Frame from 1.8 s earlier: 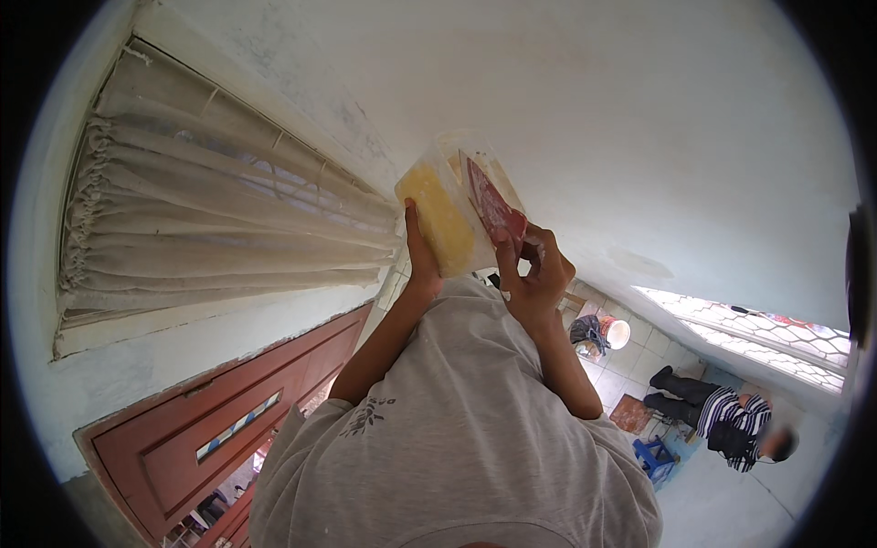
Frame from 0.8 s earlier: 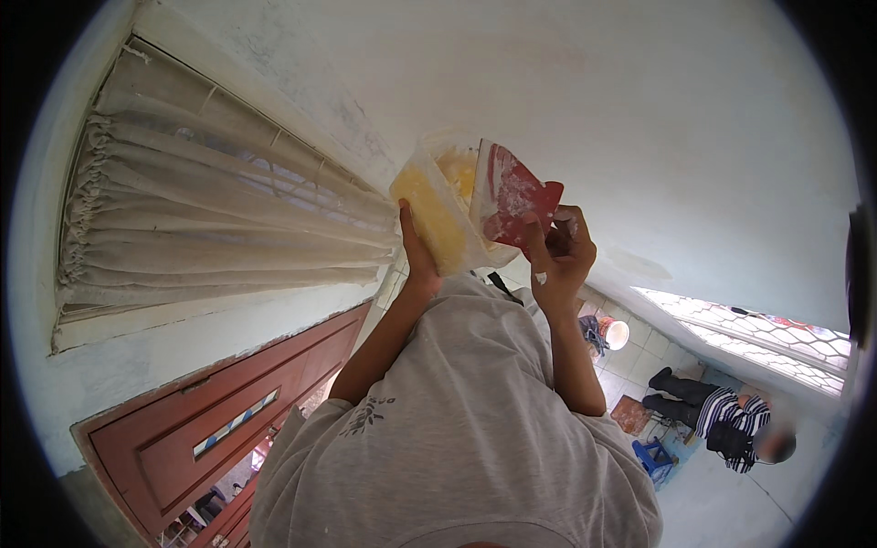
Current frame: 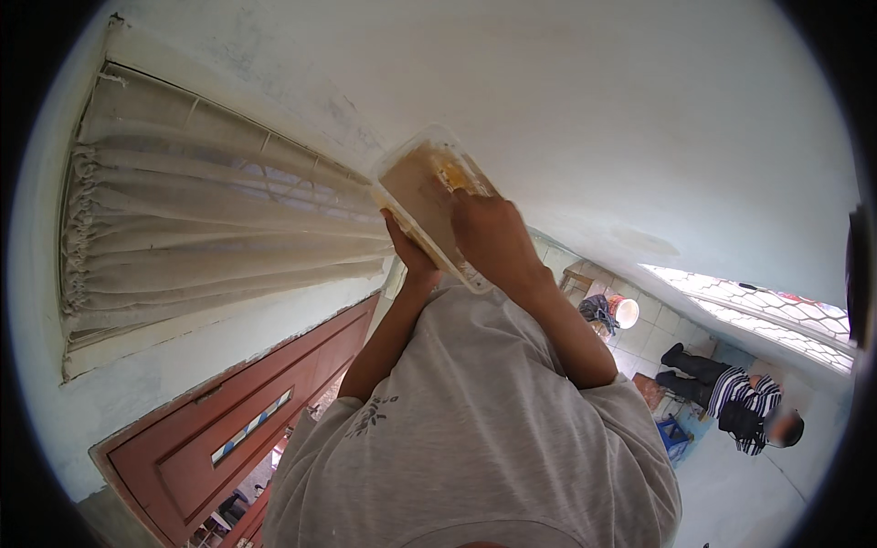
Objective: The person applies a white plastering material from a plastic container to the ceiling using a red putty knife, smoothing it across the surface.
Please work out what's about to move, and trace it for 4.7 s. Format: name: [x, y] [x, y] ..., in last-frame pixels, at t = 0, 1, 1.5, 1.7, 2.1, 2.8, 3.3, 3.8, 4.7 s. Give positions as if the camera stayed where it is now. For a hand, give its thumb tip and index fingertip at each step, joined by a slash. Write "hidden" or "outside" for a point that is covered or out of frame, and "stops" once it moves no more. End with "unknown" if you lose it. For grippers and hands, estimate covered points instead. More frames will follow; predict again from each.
red putty knife: [449, 184] [442, 174] [446, 172] [435, 193] [454, 189] [464, 189] [453, 197] [439, 202] [458, 197]
left hand: [383, 214]/[408, 186] [384, 205]/[408, 179] [387, 206]/[415, 179] [390, 207]/[418, 179] [400, 206]/[431, 181] [408, 207]/[444, 188] [396, 206]/[429, 186] [394, 202]/[429, 180] [404, 197]/[443, 183]
right hand: [454, 210]/[461, 211] [444, 199]/[452, 203] [448, 197]/[454, 199] [443, 200]/[450, 204] [453, 203]/[458, 201] [463, 201]/[463, 193] [462, 213]/[464, 218] [444, 206]/[456, 212] [481, 203]/[484, 200]

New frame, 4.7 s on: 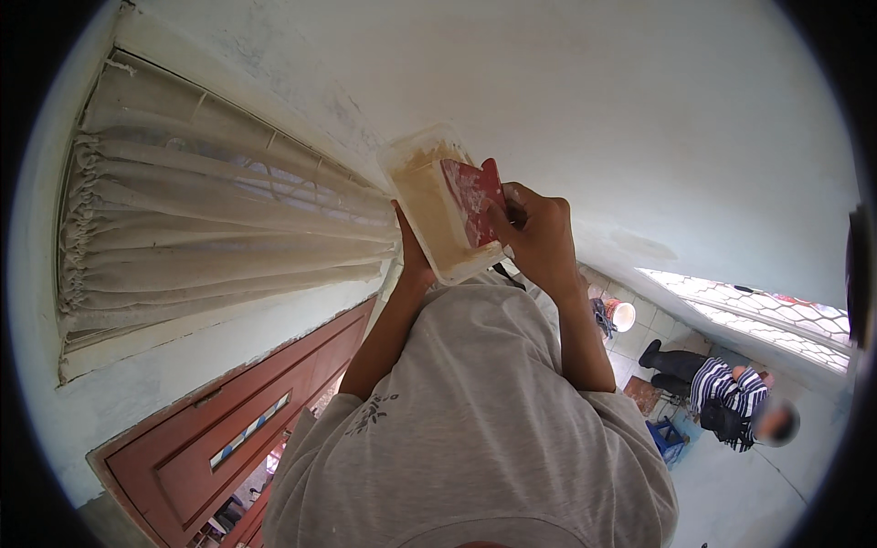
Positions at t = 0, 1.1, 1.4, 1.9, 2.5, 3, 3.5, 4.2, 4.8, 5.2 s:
clear plastic plaster container: [438, 205] [447, 211] [454, 215] [456, 215] [449, 222] [425, 220] [405, 202] [400, 130] [434, 50] [435, 65]
red putty knife: [471, 200] [480, 217] [485, 216] [484, 215] [464, 198] [428, 199] [441, 189] outside hidden outside
left hand: [412, 199]/[450, 186] [402, 210]/[446, 193] [406, 213]/[450, 196] [436, 211]/[459, 195] [401, 216]/[441, 202] [380, 212]/[421, 197] [364, 197]/[411, 182] [338, 136]/[384, 108] [359, 77]/[407, 46] [361, 92]/[409, 62]
right hand: [494, 206]/[497, 203] [498, 231]/[500, 220] [507, 228]/[508, 219] [501, 229]/[503, 217] [478, 225]/[483, 219] [448, 238]/[449, 221] [466, 190]/[471, 176] outside unknown

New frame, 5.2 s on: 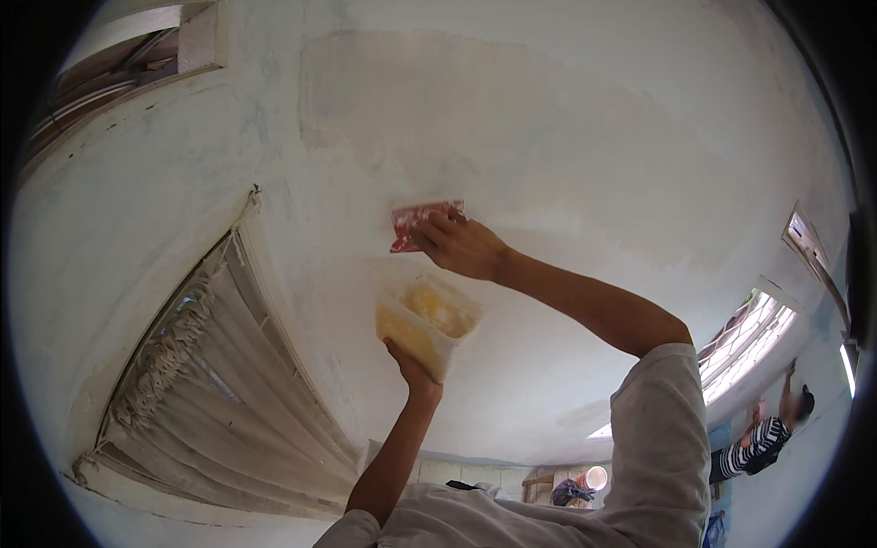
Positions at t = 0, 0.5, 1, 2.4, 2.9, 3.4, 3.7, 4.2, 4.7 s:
clear plastic plaster container: [428, 323] [433, 327] [407, 347] [424, 363] [415, 367] [388, 372] [382, 368] [382, 362] [381, 357]
red putty knife: [421, 225] [456, 54] [402, 199] [471, 269] [444, 109] [385, 176] [399, 75] [366, 202] [389, 240]
left hand: [385, 342]/[406, 322] [393, 344]/[412, 325] [369, 361]/[389, 340] [390, 371]/[410, 355] [378, 380]/[397, 362] [356, 390]/[375, 371] [350, 389]/[374, 368] [347, 381]/[371, 361] [345, 378]/[366, 357]
right hand: [435, 245]/[426, 231] [480, 84]/[466, 63] [437, 211]/[419, 197] [486, 291]/[470, 273] [467, 139]/[445, 114] [428, 195]/[396, 176] [427, 102]/[406, 82] [408, 207]/[378, 196] [409, 259]/[387, 242]

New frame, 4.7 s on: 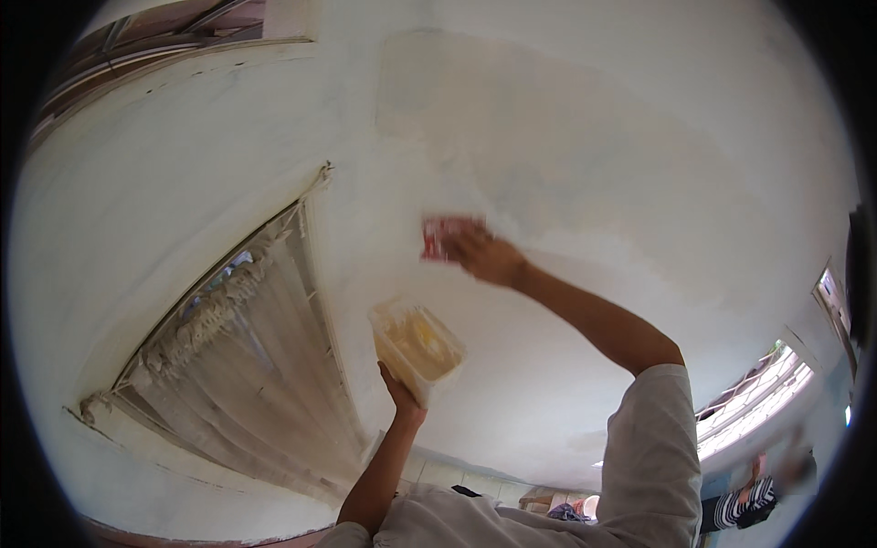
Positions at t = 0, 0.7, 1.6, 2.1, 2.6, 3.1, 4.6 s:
clear plastic plaster container: [417, 349] [397, 369] [399, 374] [407, 366] [401, 394] [394, 418] [430, 417]
red putty knife: [447, 237] [410, 135] [401, 180] [471, 25] [430, 299] [438, 397] [493, 396]
left hand: [378, 365]/[401, 348] [359, 388]/[381, 369] [360, 392]/[383, 375] [371, 383]/[394, 366] [360, 399]/[386, 384] [357, 419]/[375, 400] [401, 417]/[425, 403]
right hand: [464, 258]/[445, 239] [428, 157]/[411, 136] [417, 202]/[400, 184] [506, 66]/[484, 41] [453, 320]/[447, 307] [459, 398]/[460, 390] [514, 396]/[505, 386]

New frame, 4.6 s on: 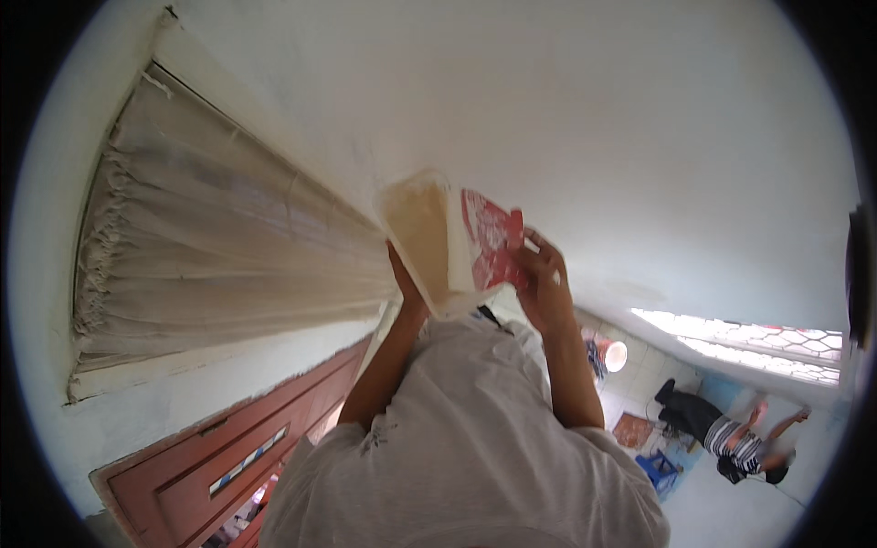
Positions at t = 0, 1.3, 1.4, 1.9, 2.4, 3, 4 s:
clear plastic plaster container: [429, 244] [390, 209] [394, 208] [382, 199] [374, 142] [380, 149] [380, 186]
red putty knife: [489, 241] [428, 235] [421, 223] [429, 185] [376, 57] outside outside
left hand: [393, 245]/[425, 226] [356, 232]/[390, 205] [354, 230]/[386, 203] [343, 219]/[377, 191] [321, 166]/[351, 134] [331, 176]/[361, 147] [328, 216]/[358, 185]
right hand: [518, 248]/[512, 228] [440, 241]/[444, 225] [445, 234]/[447, 231] [457, 207]/[450, 200] [396, 60]/[405, 47] outside outside

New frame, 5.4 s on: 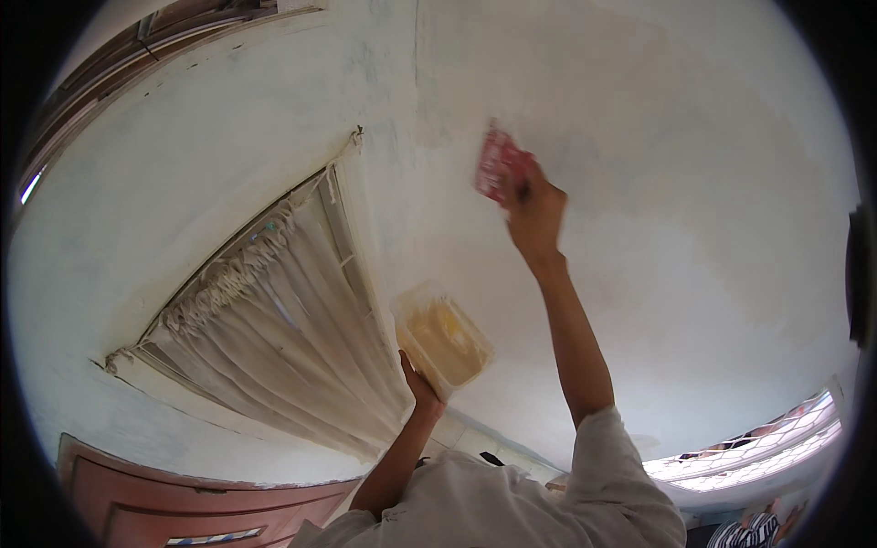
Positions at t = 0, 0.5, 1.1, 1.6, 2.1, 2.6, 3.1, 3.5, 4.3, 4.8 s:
clear plastic plaster container: [443, 340] [451, 345] [430, 345] [444, 341] [419, 357] [436, 393] [473, 420] stops
red putty knife: [500, 164] [525, 127] [444, 145] [607, 220] [453, 222] [497, 400] [519, 369] [509, 383] [503, 392] [502, 389]
left hand: [399, 353]/[425, 337] [405, 354]/[432, 339] [391, 362]/[415, 342] [406, 350]/[432, 334] [380, 366]/[402, 346] [414, 387]/[439, 382] [439, 390]/[473, 390] [436, 383]/[472, 385] [434, 390]/[466, 395] [429, 390]/[464, 394]
right hand: [504, 168]/[512, 165] [527, 132]/[540, 139] [447, 156]/[458, 150] [601, 221]/[605, 224] [462, 234]/[465, 232] [514, 403]/[509, 390] [533, 355]/[542, 338] [521, 366]/[532, 349] [515, 374]/[525, 359] [513, 368]/[525, 355]

